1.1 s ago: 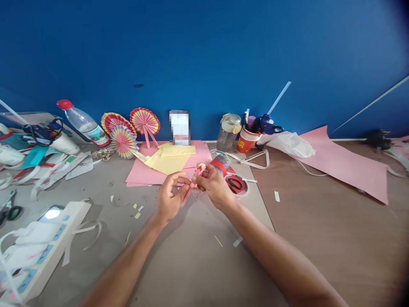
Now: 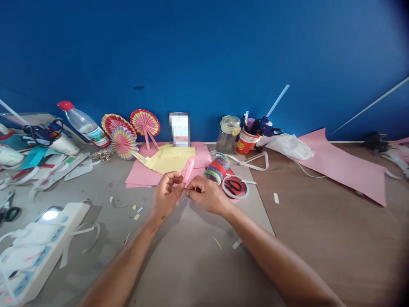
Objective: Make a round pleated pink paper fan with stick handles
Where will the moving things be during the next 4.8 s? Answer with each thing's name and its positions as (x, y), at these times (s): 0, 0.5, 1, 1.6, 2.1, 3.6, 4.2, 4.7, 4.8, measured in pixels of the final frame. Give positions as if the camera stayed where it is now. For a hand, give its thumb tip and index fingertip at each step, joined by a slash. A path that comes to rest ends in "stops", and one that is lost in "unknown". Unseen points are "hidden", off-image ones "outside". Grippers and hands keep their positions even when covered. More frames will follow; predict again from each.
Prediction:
pleated pink paper fan with red and yellow edge: (187, 174) (185, 171) (185, 172) (192, 180) (205, 225) (180, 172) (180, 173) (184, 172) (183, 172)
left hand: (186, 183)/(180, 176) (183, 180)/(175, 174) (181, 180)/(175, 174) (181, 185)/(185, 182) (192, 218)/(195, 215) (178, 179)/(176, 176) (179, 179)/(172, 178) stops
right hand: (189, 192)/(189, 197) (189, 188)/(189, 194) (190, 191)/(188, 199) (205, 189)/(205, 198) (209, 183)/(208, 190) (197, 201)/(197, 209) (196, 201)/(197, 209) (199, 199)/(204, 207) (199, 198)/(205, 207)

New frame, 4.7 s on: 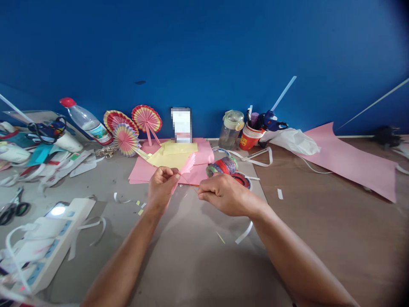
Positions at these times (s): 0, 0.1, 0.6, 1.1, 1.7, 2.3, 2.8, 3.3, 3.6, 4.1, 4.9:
pleated pink paper fan with red and yellow edge: (186, 168) (186, 168) (202, 188) (191, 174) (183, 166) (186, 168) (185, 168) (187, 168) (186, 168) (190, 170) (191, 178)
left hand: (181, 175)/(171, 175) (182, 176)/(172, 175) (190, 195)/(195, 198) (181, 182)/(172, 181) (178, 174)/(169, 174) (182, 176)/(179, 173) (182, 175)/(174, 172) (182, 176)/(176, 171) (182, 175)/(176, 170) (189, 178)/(182, 173) (190, 181)/(184, 175)
right hand: (201, 194)/(207, 202) (201, 194)/(208, 202) (208, 183)/(211, 193) (202, 183)/(205, 189) (190, 189)/(193, 195) (193, 194)/(194, 200) (194, 194)/(195, 202) (195, 195)/(197, 204) (203, 174)/(200, 177) (196, 178)/(188, 173) (192, 180)/(187, 179)

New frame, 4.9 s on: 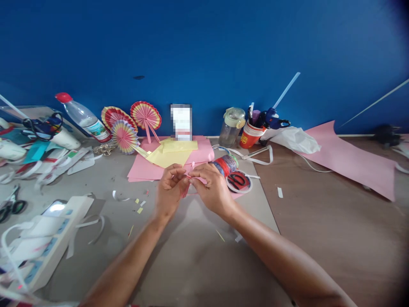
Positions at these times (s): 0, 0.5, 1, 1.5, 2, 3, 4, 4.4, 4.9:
pleated pink paper fan with red and yellow edge: (191, 176) (193, 182) (199, 184) (199, 184) (198, 184) (198, 176) (203, 179) (200, 184) (201, 186)
left hand: (190, 179)/(184, 173) (188, 176)/(187, 173) (185, 176)/(190, 170) (188, 181)/(191, 169) (196, 187)/(187, 165) (197, 185)/(180, 160) (196, 188)/(199, 170) (189, 182)/(190, 170) (196, 184)/(194, 179)
right hand: (191, 178)/(187, 177) (197, 173)/(192, 172) (200, 169)/(198, 170) (204, 174)/(199, 171) (202, 177)/(197, 173) (205, 166)/(202, 164) (205, 166)/(204, 166) (200, 171)/(198, 171) (198, 174)/(195, 175)

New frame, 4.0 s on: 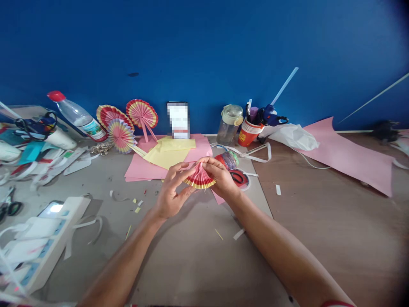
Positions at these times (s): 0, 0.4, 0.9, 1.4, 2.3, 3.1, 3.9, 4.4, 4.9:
pleated pink paper fan with red and yellow edge: (200, 177) (197, 183) (198, 185) (200, 188) (200, 189) (200, 191) (200, 189) (196, 191) (195, 185)
left hand: (193, 187)/(196, 169) (185, 181)/(187, 169) (193, 183)/(192, 178) (195, 185)/(192, 182) (196, 186)/(195, 182) (197, 193)/(195, 188) (195, 189)/(199, 187) (188, 180)/(191, 181) (188, 179)/(188, 177)
right hand: (202, 165)/(201, 165) (197, 170)/(194, 170) (195, 173)/(192, 174) (195, 177)/(194, 176) (199, 174)/(197, 176) (199, 178)/(195, 176) (199, 175)/(196, 176) (195, 178)/(195, 180) (191, 176)/(192, 176)

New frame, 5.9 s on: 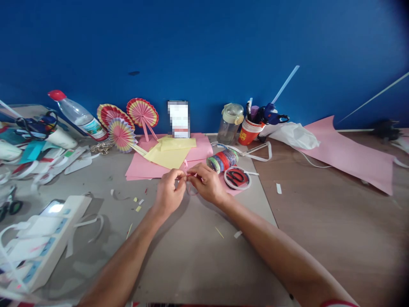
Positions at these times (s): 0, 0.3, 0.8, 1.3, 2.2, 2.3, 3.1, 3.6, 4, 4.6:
pleated pink paper fan with red and yellow edge: (187, 174) (187, 167) (186, 167) (182, 168) (184, 177) (187, 178) (191, 186) (192, 190) (187, 194) (196, 195)
left hand: (184, 178)/(186, 179) (184, 176)/(183, 177) (180, 170)/(177, 173) (173, 167)/(169, 170) (178, 173)/(175, 175) (181, 173)/(179, 176) (184, 179)/(182, 183) (184, 187)/(186, 190) (187, 183)/(183, 191) (188, 183)/(188, 189)
right hand: (190, 176)/(186, 174) (189, 177)/(189, 170) (194, 176)/(190, 175) (193, 178)/(188, 169) (207, 160)/(206, 165) (208, 159)/(207, 164) (206, 158)/(208, 163) (201, 163)/(204, 169) (198, 171)/(198, 174) (204, 162)/(207, 170)

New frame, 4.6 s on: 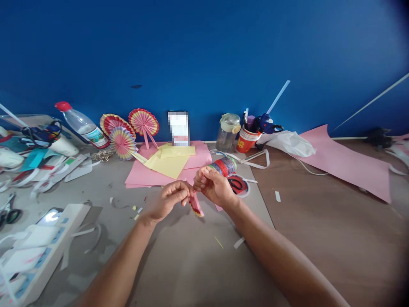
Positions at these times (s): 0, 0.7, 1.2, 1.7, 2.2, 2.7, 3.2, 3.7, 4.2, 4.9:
left hand: (187, 191)/(187, 198) (187, 187)/(188, 192) (192, 188)/(191, 189) (191, 194)/(188, 198) (186, 185)/(183, 190) (190, 189)/(185, 191) (192, 188)/(184, 188) (188, 187)/(184, 186) (190, 186)/(183, 181) (193, 189)/(190, 181)
right hand: (203, 171)/(206, 178) (202, 170)/(209, 176) (199, 171)/(199, 177) (192, 185)/(191, 194) (199, 176)/(196, 177) (191, 189)/(191, 197) (196, 186)/(190, 190) (193, 188)/(188, 189) (198, 178)/(198, 185) (196, 183)/(195, 188)

